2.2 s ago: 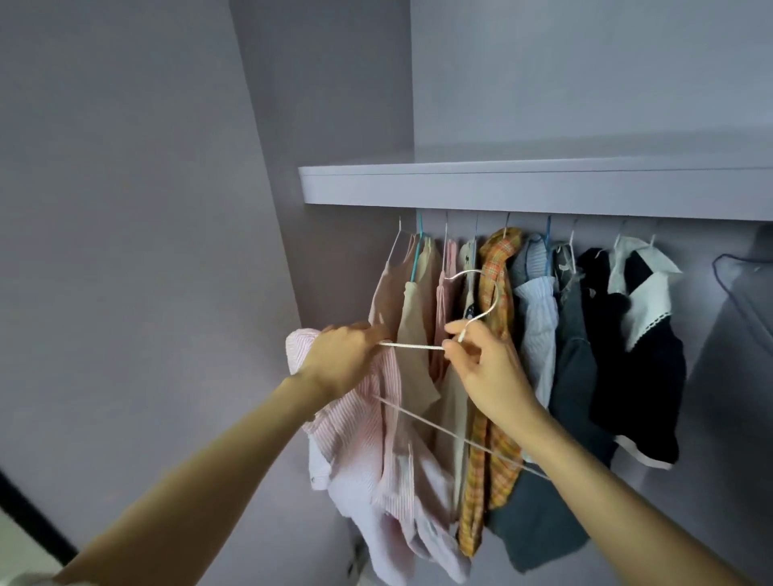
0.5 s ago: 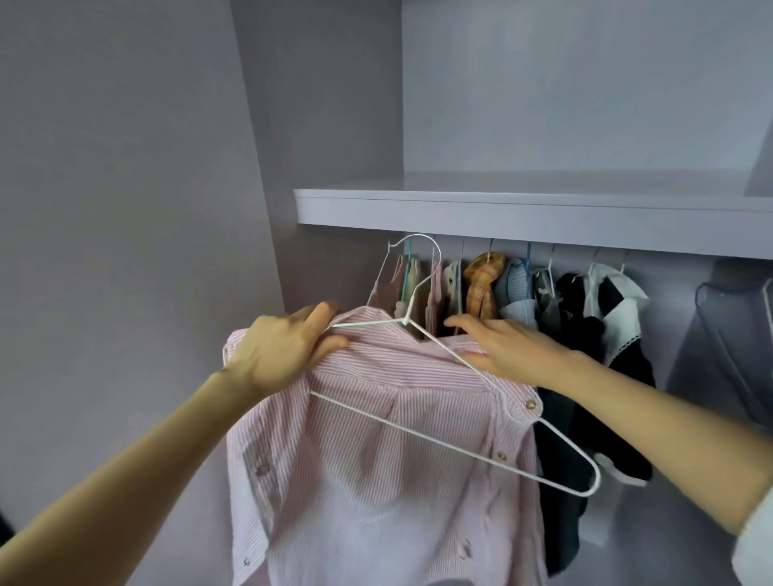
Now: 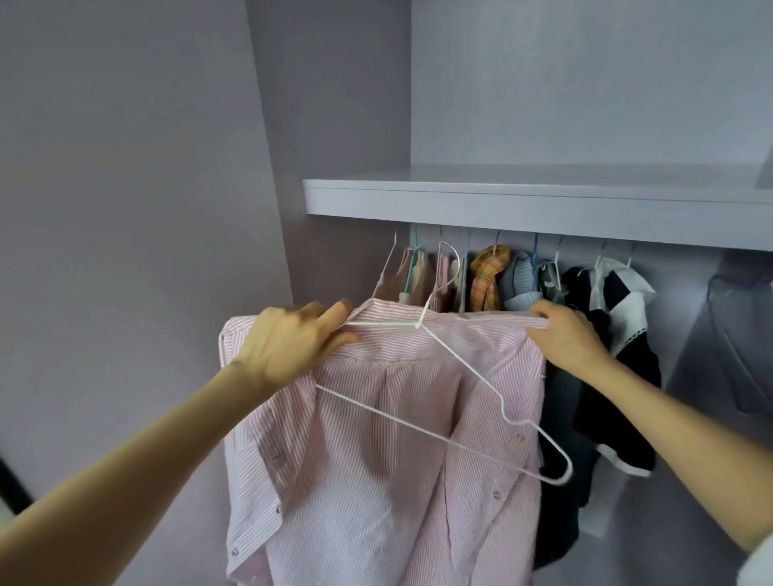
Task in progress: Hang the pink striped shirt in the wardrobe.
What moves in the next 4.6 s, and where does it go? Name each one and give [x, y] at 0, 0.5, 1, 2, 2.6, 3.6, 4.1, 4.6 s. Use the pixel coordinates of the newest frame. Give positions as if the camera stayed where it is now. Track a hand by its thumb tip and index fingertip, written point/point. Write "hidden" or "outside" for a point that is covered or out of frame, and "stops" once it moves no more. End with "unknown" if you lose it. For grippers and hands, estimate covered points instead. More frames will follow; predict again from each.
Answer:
pink striped shirt: [386, 453] [398, 449] [389, 451] [409, 488] [428, 497] [471, 507] [456, 496] [433, 472]
white wire hanger: [417, 362] [389, 326] [411, 319] [406, 386] [463, 369] [480, 377] [490, 367] [451, 355]
left hand: [358, 326]/[342, 309] [312, 311]/[305, 304] [353, 305]/[337, 302] [357, 330]/[359, 351] [340, 396]/[306, 342] [441, 360]/[435, 358] [453, 365]/[452, 358] [419, 346]/[414, 343]
right hand: [531, 326]/[525, 326] [535, 312]/[516, 293] [446, 287]/[442, 272] [412, 303]/[403, 325] [478, 273]/[465, 297] [531, 318]/[513, 304] [584, 397]/[589, 382] [578, 388]/[577, 407]

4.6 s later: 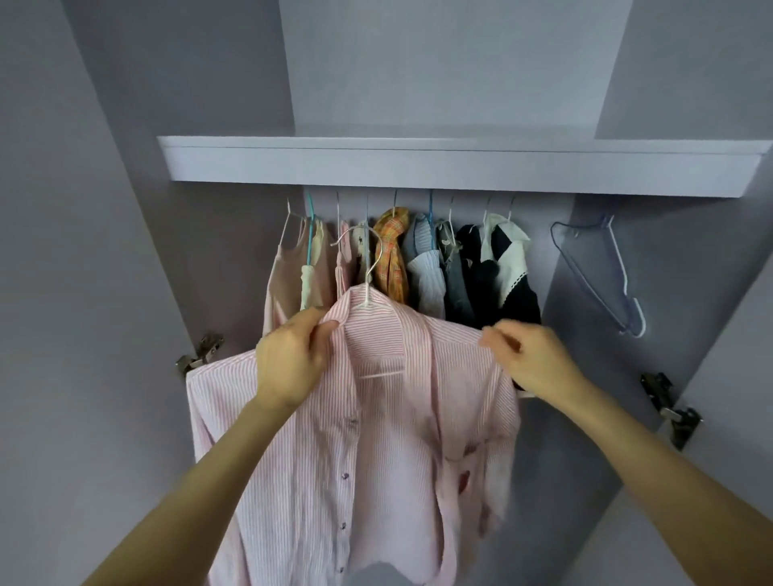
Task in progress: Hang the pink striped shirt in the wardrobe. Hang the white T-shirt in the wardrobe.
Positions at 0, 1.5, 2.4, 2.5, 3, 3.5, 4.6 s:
pink striped shirt: [362, 441] [618, 510] [546, 351] stops
white wire hanger: [367, 320] [633, 331] [547, 217] [544, 215] stops
black top with white collar: [511, 278] [522, 292] [505, 290] stops
left hand: [332, 317]/[326, 315] [541, 344]/[549, 314] [518, 324]/[527, 299] [515, 325]/[525, 298] [453, 394]/[451, 365] outside unknown
right hand: [484, 332]/[484, 349] [678, 416]/[681, 429] [564, 271]/[561, 274] [554, 277]/[553, 280] [516, 393]/[509, 383] outside unknown

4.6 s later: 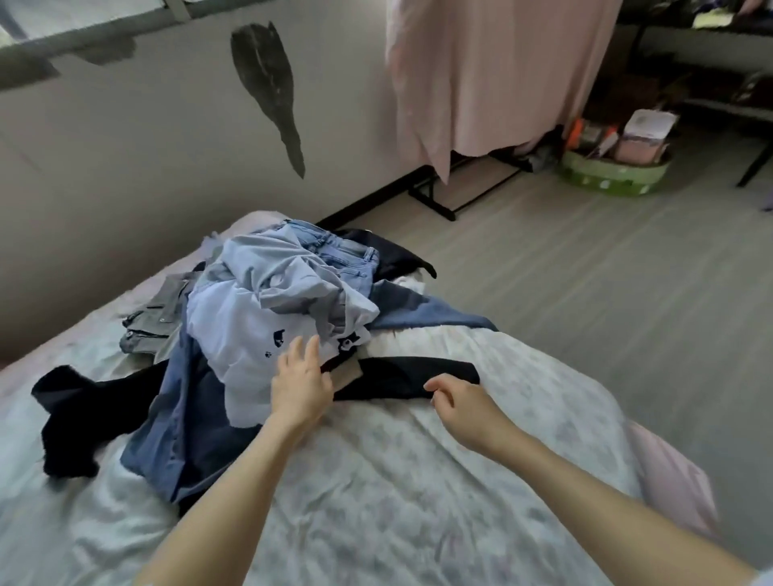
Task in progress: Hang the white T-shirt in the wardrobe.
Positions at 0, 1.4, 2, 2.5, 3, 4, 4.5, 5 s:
pale T-shirt with a row of black dogs: [296, 272] [541, 524] hidden hidden hidden hidden hidden hidden
left hand: [318, 370]/[312, 333] outside/[655, 553] outside unknown
right hand: [437, 387]/[421, 383] outside unknown

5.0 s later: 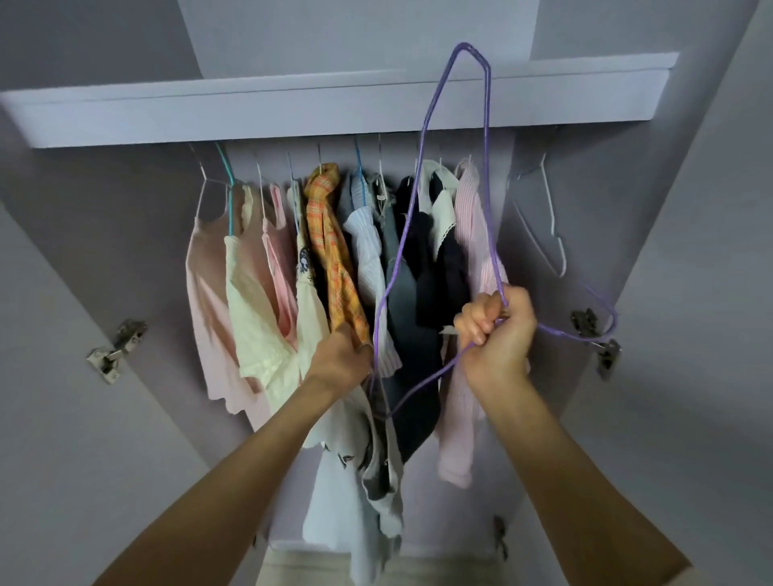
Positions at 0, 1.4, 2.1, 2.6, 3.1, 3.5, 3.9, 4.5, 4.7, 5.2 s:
pink striped shirt: [479, 272] [479, 272] [479, 272] [469, 331] [459, 315] [437, 307] [433, 325] [391, 500] stops
pale T-shirt with a row of black dogs: [356, 465] [358, 428] [419, 446] [600, 485] [517, 294] [488, 269] [492, 285] stops
purple hanger: [449, 260] [386, 311] [415, 324] [578, 305] [522, 182] [485, 176] [467, 176] stops
left hand: [362, 345]/[357, 349] [266, 362]/[260, 337] [346, 345]/[348, 352] [500, 289]/[524, 256] [455, 265]/[462, 257] [444, 259]/[449, 257] [442, 284]/[457, 267] [280, 471]/[282, 441] outside unknown
right hand: [489, 293]/[498, 323] [394, 293]/[405, 308] [527, 387]/[521, 380] [675, 367]/[691, 378] [548, 267]/[560, 259] [499, 230]/[505, 228] [488, 291]/[495, 267] [351, 453]/[343, 449] outside unknown

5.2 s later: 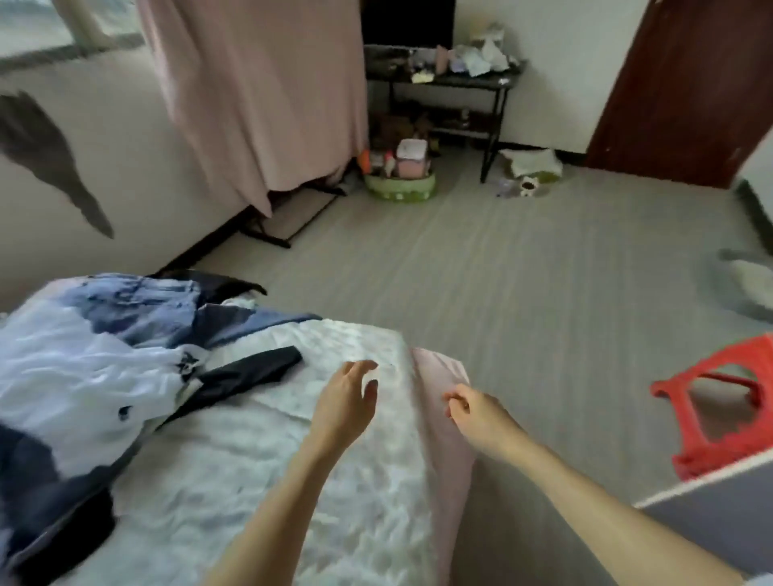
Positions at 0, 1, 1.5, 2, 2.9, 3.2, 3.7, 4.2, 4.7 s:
white T-shirt with cat print: [85, 381] [60, 357] [184, 362] [241, 351] outside outside hidden hidden hidden
left hand: [372, 379]/[374, 361] [99, 410]/[98, 381] [281, 394]/[286, 406] [313, 388]/[302, 339] outside outside unknown
right hand: [451, 400]/[436, 400] [257, 380]/[248, 385] [273, 393]/[280, 399] [348, 389]/[333, 388] outside unknown

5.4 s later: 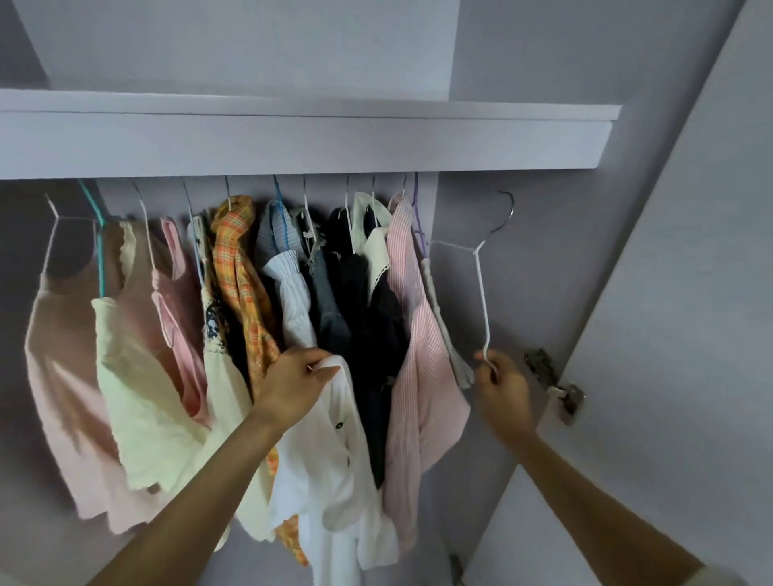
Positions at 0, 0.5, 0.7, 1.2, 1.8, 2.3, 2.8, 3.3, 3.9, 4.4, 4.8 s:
white T-shirt with cat print: [332, 477] [349, 514] [360, 522] [366, 525] [267, 535] [256, 513] [278, 515] [259, 518] [302, 529] [316, 562] [306, 578]
white wire hanger: [473, 290] [489, 414] [489, 399] [432, 352] [351, 318] [305, 388] [288, 379] [327, 353] [316, 368] [321, 384] [315, 398]
left hand: [332, 359]/[336, 359] [348, 391]/[355, 393] [358, 384]/[359, 400] [358, 373]/[370, 387] [270, 373]/[280, 383] [60, 392]/[74, 412] [124, 385]/[132, 400] [81, 486]/[79, 474] [189, 432]/[195, 439] [235, 417]/[242, 414] [219, 437]/[230, 433]
right hand: [481, 364]/[472, 360] [501, 403]/[480, 420] [532, 386]/[504, 415] [483, 382]/[499, 414] [400, 343]/[413, 378] [338, 361]/[355, 389] [282, 351]/[299, 386] [334, 330]/[344, 357] [317, 336]/[338, 367] [314, 364]/[322, 386] [437, 435]/[436, 431]

